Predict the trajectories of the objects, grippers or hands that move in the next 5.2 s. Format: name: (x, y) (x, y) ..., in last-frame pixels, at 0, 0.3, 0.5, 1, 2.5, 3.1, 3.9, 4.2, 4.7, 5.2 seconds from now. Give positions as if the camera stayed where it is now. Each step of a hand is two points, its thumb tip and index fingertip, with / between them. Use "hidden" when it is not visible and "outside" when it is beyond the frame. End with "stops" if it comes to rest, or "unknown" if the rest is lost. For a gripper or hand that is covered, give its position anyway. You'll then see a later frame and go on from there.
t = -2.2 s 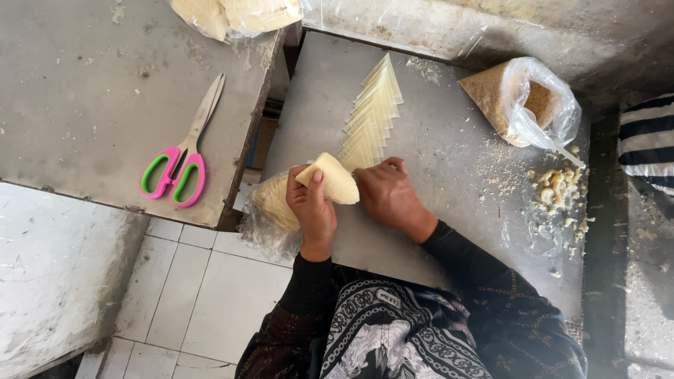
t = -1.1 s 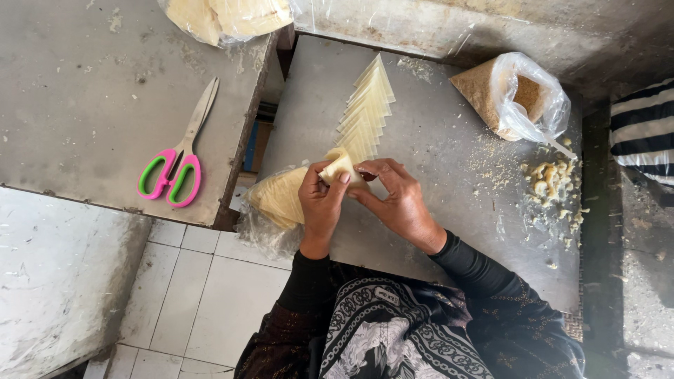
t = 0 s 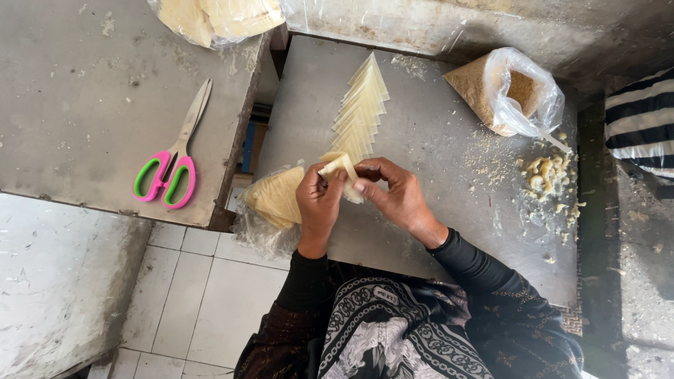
stack of pale triangular pastry wrappers: (341, 173) (345, 175) (323, 162) (302, 168) (303, 166) (303, 167) (334, 158) (343, 156) (349, 164) (346, 162)
thin triangular pastry wrapper: hidden (363, 157) (375, 126) (348, 155) (350, 161) (350, 161) hidden hidden hidden hidden
left hand: (342, 172)/(341, 165) (341, 172)/(337, 166) (306, 166)/(303, 167) (288, 168)/(286, 169) (288, 167)/(287, 168) (287, 167)/(286, 168) (330, 159)/(323, 154) (340, 159)/(337, 154) (344, 162)/(342, 155) (351, 163)/(343, 154)
right hand: (358, 184)/(356, 169) (370, 168)/(366, 162) (394, 132)/(390, 128) (356, 175)/(350, 165) (346, 196)/(338, 180) (344, 197)/(336, 181) (352, 186)/(359, 158) (358, 179)/(365, 155) (368, 167)/(366, 157) (363, 179)/(362, 159)

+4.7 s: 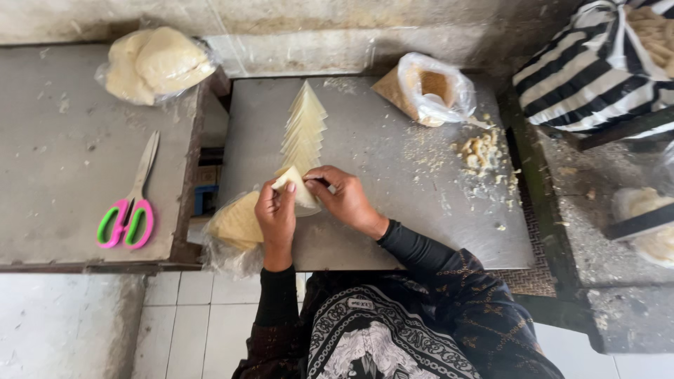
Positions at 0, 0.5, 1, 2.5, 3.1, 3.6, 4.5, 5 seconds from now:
stack of pale triangular pastry wrappers: (294, 186) (289, 185) (291, 186) (240, 212) (240, 211) (240, 212) (273, 211) (289, 217)
thin triangular pastry wrapper: hidden hidden hidden (324, 168) (294, 190) (292, 198) stops
left hand: (291, 186)/(289, 181) (295, 185)/(288, 179) (295, 184)/(289, 179) (217, 210)/(215, 209) (222, 214)/(221, 213) (224, 214)/(222, 212) (261, 209)/(256, 205) (286, 218)/(283, 214)
right hand: (309, 185)/(306, 177) (304, 196)/(301, 179) (305, 191)/(301, 180) (330, 158)/(331, 153) (303, 213)/(293, 202) (295, 222)/(284, 210) (284, 224)/(282, 199) (305, 214)/(300, 206)

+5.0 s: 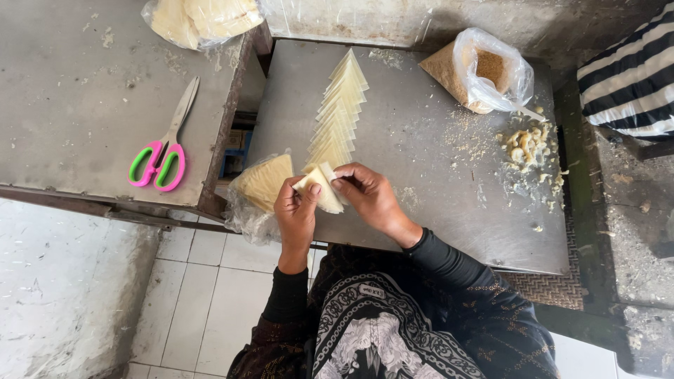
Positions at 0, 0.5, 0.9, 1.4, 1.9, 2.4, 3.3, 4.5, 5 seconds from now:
stack of pale triangular pastry wrappers: (319, 186) (279, 195) (272, 199) (275, 199) (286, 199) (317, 192) (324, 203) (331, 198) (346, 196)
thin triangular pastry wrapper: (330, 175) (366, 125) (324, 169) stops
left hand: (316, 187)/(313, 182) (261, 194)/(261, 193) (254, 198)/(254, 197) (256, 199)/(257, 199) (270, 196)/(270, 195) (299, 195)/(312, 187) (330, 202)/(323, 192) (330, 202)/(314, 187) (343, 203)/(339, 198)
right hand: (336, 185)/(332, 176) (365, 137)/(362, 132) (329, 194)/(321, 182) (326, 203)/(317, 188) (323, 193)/(321, 185) (328, 215)/(332, 185) (343, 206)/(338, 198) (345, 212)/(346, 196) (354, 211)/(360, 192)

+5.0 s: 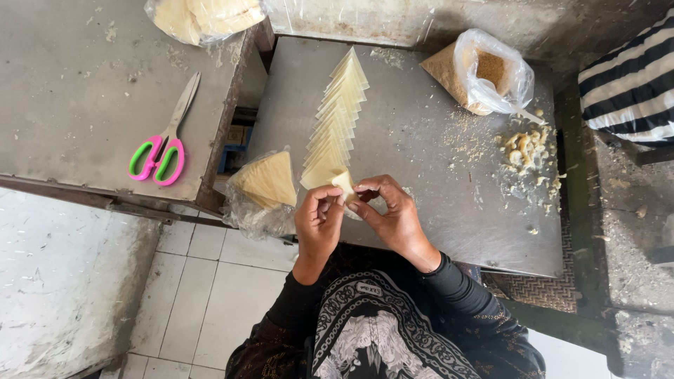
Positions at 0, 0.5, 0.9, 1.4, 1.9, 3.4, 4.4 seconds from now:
stack of pale triangular pastry wrappers: (344, 191) (364, 173) (377, 174) (390, 178) (396, 185) (388, 185) (389, 201)
left hand: (342, 197)/(338, 193) (372, 188)/(369, 179) (383, 179)/(378, 172) (390, 180)/(389, 174) (395, 185)/(396, 181) (389, 185)/(385, 180) (388, 189)/(394, 185)
right hand: (352, 206)/(358, 187) (381, 189)/(383, 176) (392, 181)/(390, 173) (401, 182)/(399, 174) (413, 184)/(409, 178) (403, 207)/(406, 184) (453, 169)/(455, 161)

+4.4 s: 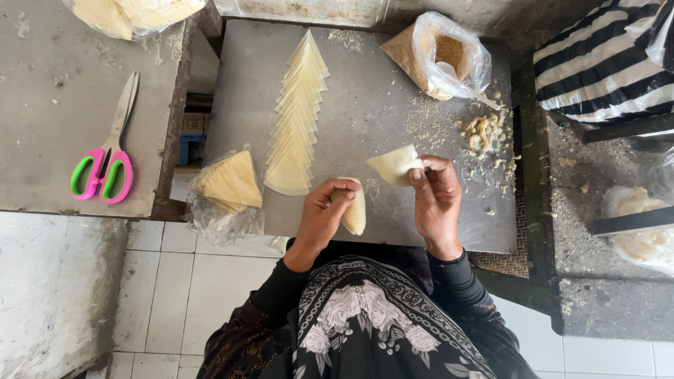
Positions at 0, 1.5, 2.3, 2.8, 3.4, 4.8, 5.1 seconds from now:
stack of pale triangular pastry wrappers: (353, 206) (373, 216) (367, 220) (304, 208) (210, 224) (239, 225) (287, 226)
thin triangular pastry wrapper: (395, 165) (285, 172) (285, 172) (285, 172) (285, 172) hidden hidden
thin triangular pastry wrapper: hidden hidden hidden (350, 198) (290, 250) (282, 189) (282, 189)
left hand: (351, 194)/(357, 189) (368, 208)/(369, 206) (362, 205)/(364, 207) (290, 193)/(292, 197) (187, 231)/(190, 237) (220, 224)/(220, 227) (277, 216)/(277, 219)
right hand: (414, 172)/(416, 165) (378, 210)/(380, 188) (379, 212)/(383, 204) (399, 203)/(404, 198) (300, 233)/(297, 226) (307, 203)/(311, 183) (293, 254)/(293, 218)

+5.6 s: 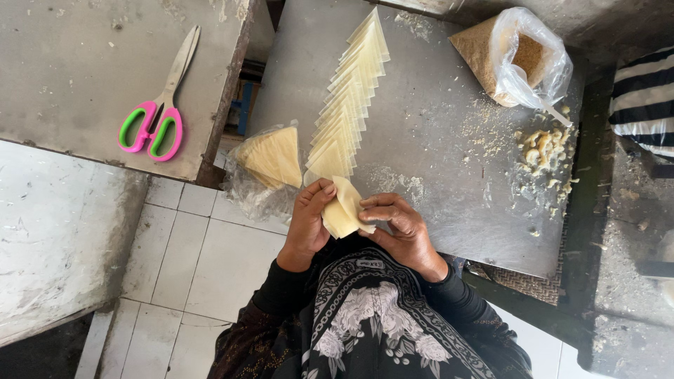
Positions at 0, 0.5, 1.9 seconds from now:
stack of pale triangular pastry wrappers: (344, 208) (367, 210) (370, 207)
left hand: (331, 189)/(336, 193) (370, 211)/(364, 209) (371, 209)/(369, 206)
right hand: (363, 233)/(362, 219) (392, 215)/(388, 200) (385, 214)/(383, 204)

